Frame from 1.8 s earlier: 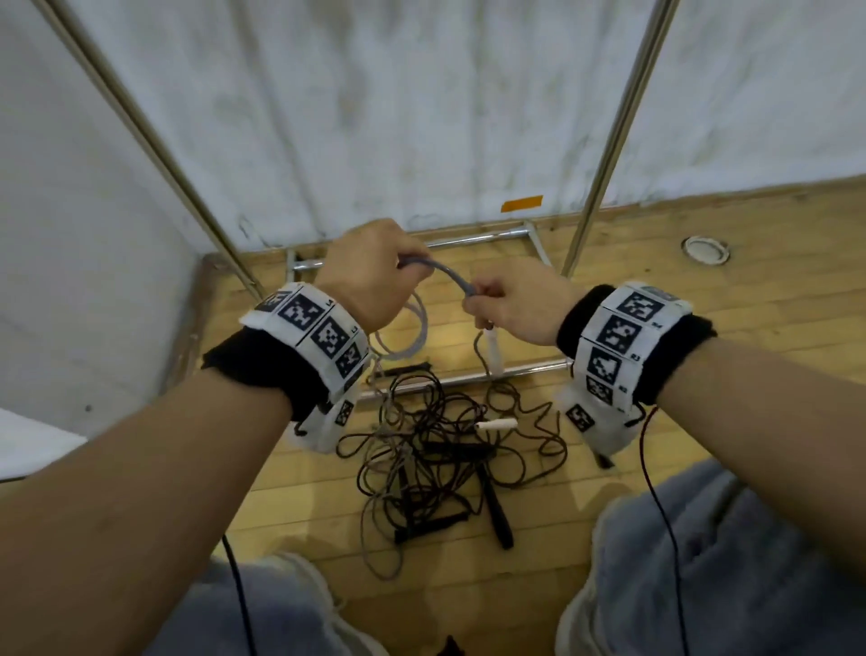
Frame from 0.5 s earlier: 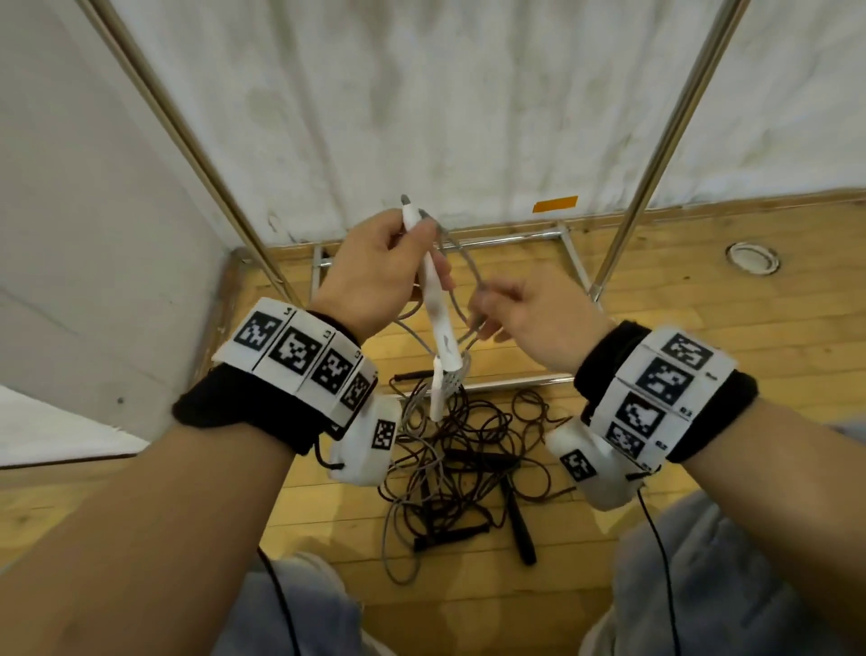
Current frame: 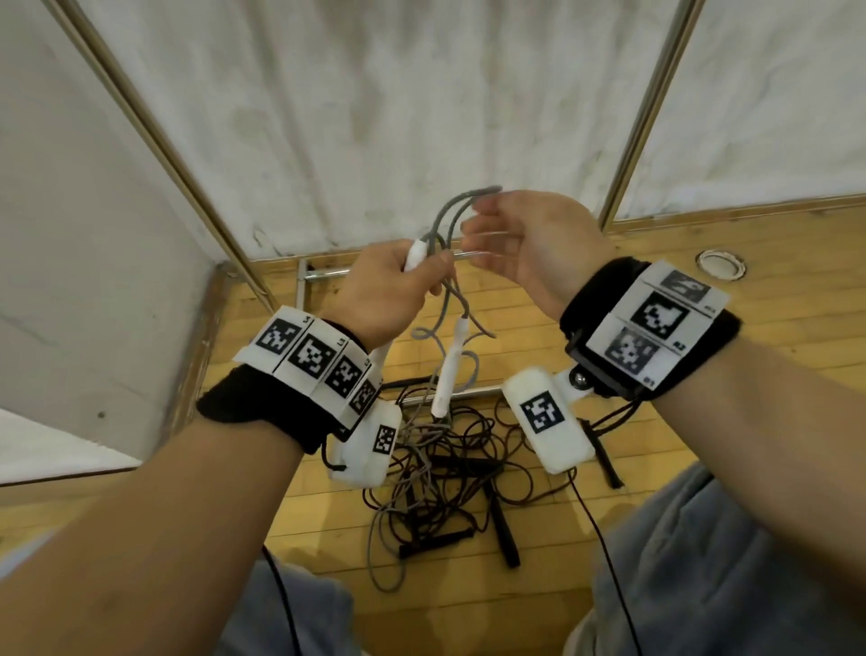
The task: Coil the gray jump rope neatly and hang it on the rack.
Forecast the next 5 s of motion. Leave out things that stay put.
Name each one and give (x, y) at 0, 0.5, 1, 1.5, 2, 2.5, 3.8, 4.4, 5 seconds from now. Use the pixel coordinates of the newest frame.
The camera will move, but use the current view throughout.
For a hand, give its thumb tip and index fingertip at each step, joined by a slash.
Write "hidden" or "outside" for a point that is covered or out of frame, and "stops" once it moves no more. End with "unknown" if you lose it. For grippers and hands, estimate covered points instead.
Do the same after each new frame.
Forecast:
gray jump rope with white handles: (438, 281) (430, 283) (436, 288) (434, 286) (450, 207) (385, 132) (326, 170) (452, 305) (404, 186)
left hand: (448, 251)/(451, 282) (449, 307)/(452, 288) (435, 305)/(432, 303) (435, 322)/(417, 318) (437, 252)/(439, 233) (391, 154)/(409, 154) (331, 198)/(319, 190) (434, 322)/(452, 305) (411, 223)/(404, 200)
right hand: (484, 205)/(471, 211) (443, 253)/(443, 273) (446, 255)/(457, 297) (477, 246)/(466, 282) (512, 130)/(510, 194) (445, 176)/(441, 199) (439, 261)/(467, 291) (458, 234)/(493, 242) (428, 253)/(440, 293)

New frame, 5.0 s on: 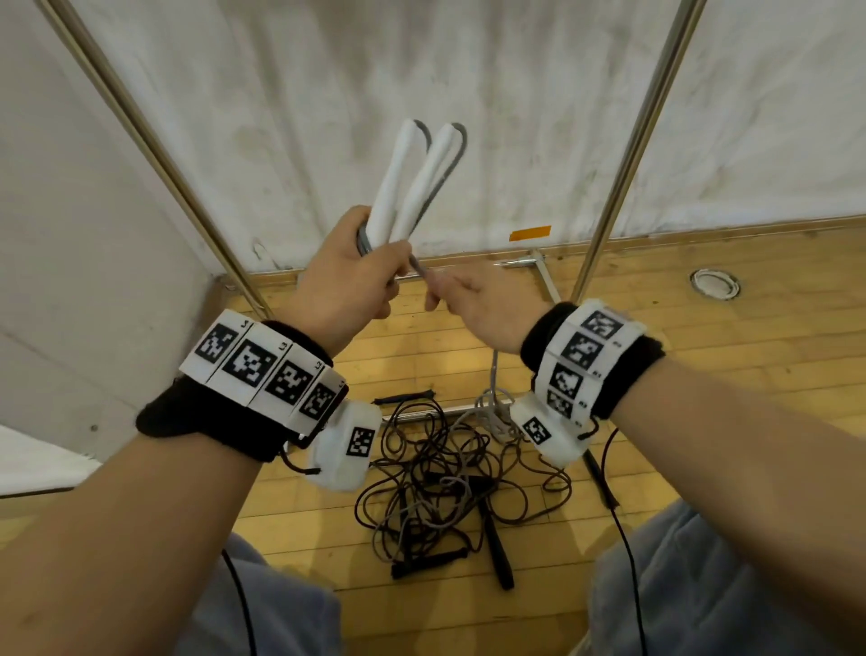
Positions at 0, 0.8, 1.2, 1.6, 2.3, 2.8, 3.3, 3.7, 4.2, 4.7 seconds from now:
gray jump rope with white handles: (399, 210) (411, 274) (431, 301) (460, 321) (406, 211) (358, 232) (409, 296) (440, 318) (454, 282) (403, 229)
left hand: (406, 245)/(399, 223) (399, 301)/(389, 279) (413, 309)/(414, 300) (437, 335)/(430, 336) (403, 256)/(383, 231) (360, 263)/(350, 242) (402, 314)/(390, 306) (431, 328)/(424, 320) (448, 316)/(440, 307) (398, 247)/(380, 240)
right hand: (422, 274)/(434, 314) (403, 314)/(420, 339) (425, 276)/(466, 274) (463, 266)/(479, 278) (424, 254)/(420, 298) (417, 276)/(432, 322) (409, 304)/(425, 345) (465, 240)/(491, 273) (494, 273)/(486, 274) (414, 273)/(403, 325)

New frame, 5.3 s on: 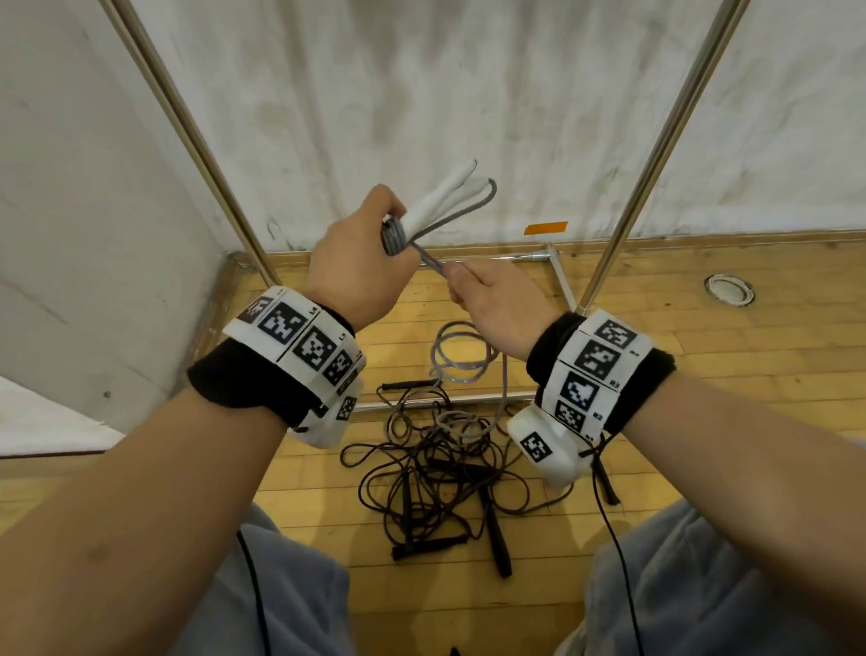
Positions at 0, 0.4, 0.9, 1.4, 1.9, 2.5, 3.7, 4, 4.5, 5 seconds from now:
gray jump rope with white handles: (409, 226) (415, 281) (465, 320) (469, 267) (433, 226) (435, 287) (457, 228) (402, 195) (452, 236) (401, 227)
left hand: (409, 240)/(399, 217) (400, 286)/(409, 277) (472, 335)/(446, 336) (466, 284)/(457, 284) (442, 228)/(428, 221) (435, 296)/(421, 291) (461, 231)/(457, 208) (407, 188)/(398, 193) (456, 220)/(440, 237) (410, 226)/(391, 214)
right hand: (445, 260)/(462, 301) (445, 297)/(470, 324) (484, 259)/(510, 275) (480, 273)/(473, 295) (431, 288)/(445, 317) (460, 263)/(472, 287) (455, 244)/(462, 305) (435, 292)/(440, 305) (434, 276)/(425, 295) (447, 286)/(455, 315)

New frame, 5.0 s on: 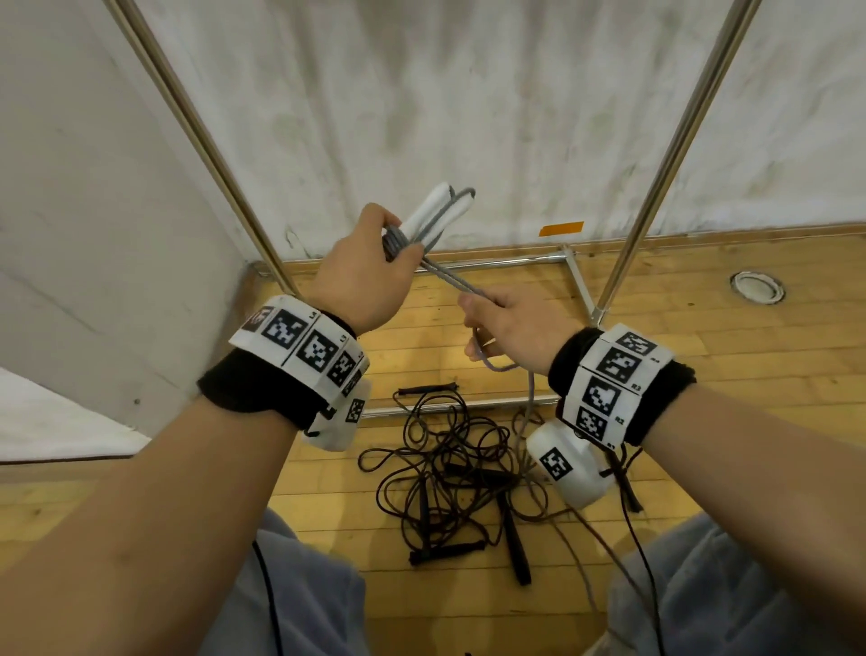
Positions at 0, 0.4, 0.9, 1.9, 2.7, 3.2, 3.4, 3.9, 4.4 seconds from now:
gray jump rope with white handles: (410, 237) (426, 278) (479, 307) (438, 202) (410, 254) (464, 310) (472, 311) (465, 260) (454, 240)
left hand: (419, 236)/(400, 223) (430, 288)/(413, 273) (498, 322)/(473, 317) (442, 199)/(441, 189) (419, 259)/(398, 241) (493, 327)/(459, 313) (499, 321)/(464, 322) (487, 263)/(477, 266) (472, 231)/(460, 232)
right hand: (457, 294)/(466, 322) (453, 271)/(475, 297) (479, 238)/(504, 256) (451, 259)/(451, 300) (461, 285)/(449, 311) (488, 253)/(494, 273) (484, 253)/(498, 275) (495, 263)/(494, 274) (460, 278)/(446, 279)

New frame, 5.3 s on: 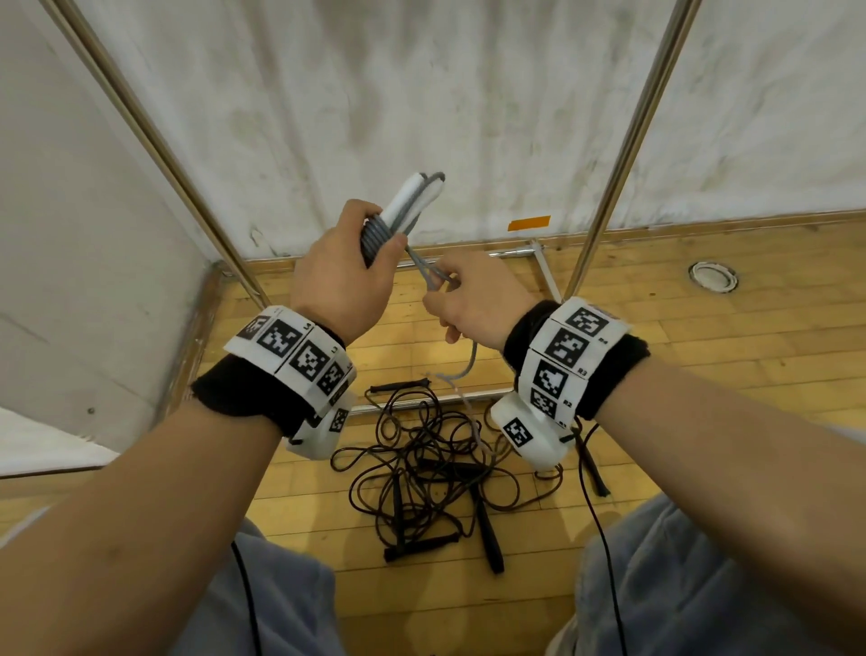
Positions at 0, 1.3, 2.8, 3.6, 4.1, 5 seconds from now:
gray jump rope with white handles: (382, 233) (411, 252) (375, 270) (427, 305) (381, 224) (429, 331)
left hand: (397, 231)/(378, 216) (439, 248)/(429, 252) (393, 269)/(377, 260) (461, 321)/(434, 328) (413, 222)/(403, 231) (445, 344)/(444, 331)
right hand: (424, 294)/(429, 296) (450, 250)/(450, 274) (425, 292)/(444, 309) (433, 255)/(440, 282) (431, 259)/(425, 295) (431, 284)/(457, 305)

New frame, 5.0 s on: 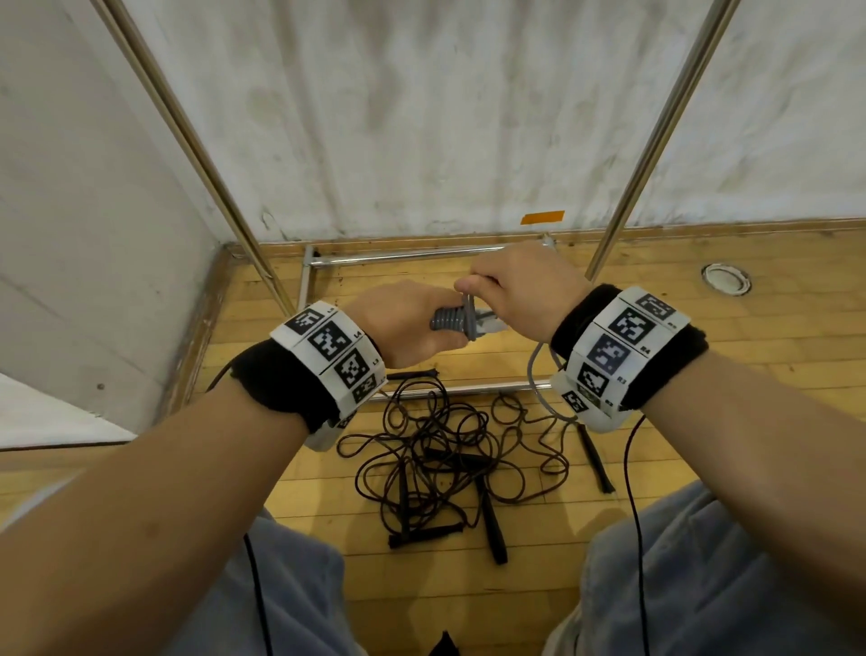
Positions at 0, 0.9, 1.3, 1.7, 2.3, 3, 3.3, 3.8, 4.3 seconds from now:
gray jump rope with white handles: (452, 319) (437, 242) (408, 215) (403, 251) (459, 290) (427, 232) (423, 230) (422, 235) (442, 251)
left hand: (467, 333)/(465, 321) (473, 240)/(457, 244) (443, 212)/(427, 215) (425, 255)/(403, 246) (497, 307)/(456, 302) (463, 233)/(429, 236) (456, 228)/(418, 235) (457, 233)/(439, 223) (463, 248)/(463, 213)
right hand: (457, 272)/(482, 294) (459, 262)/(450, 273) (451, 246)/(437, 266) (439, 274)/(456, 305) (471, 227)/(478, 257) (471, 242)/(472, 266) (465, 238)/(472, 268) (467, 253)/(466, 274) (482, 260)/(459, 253)

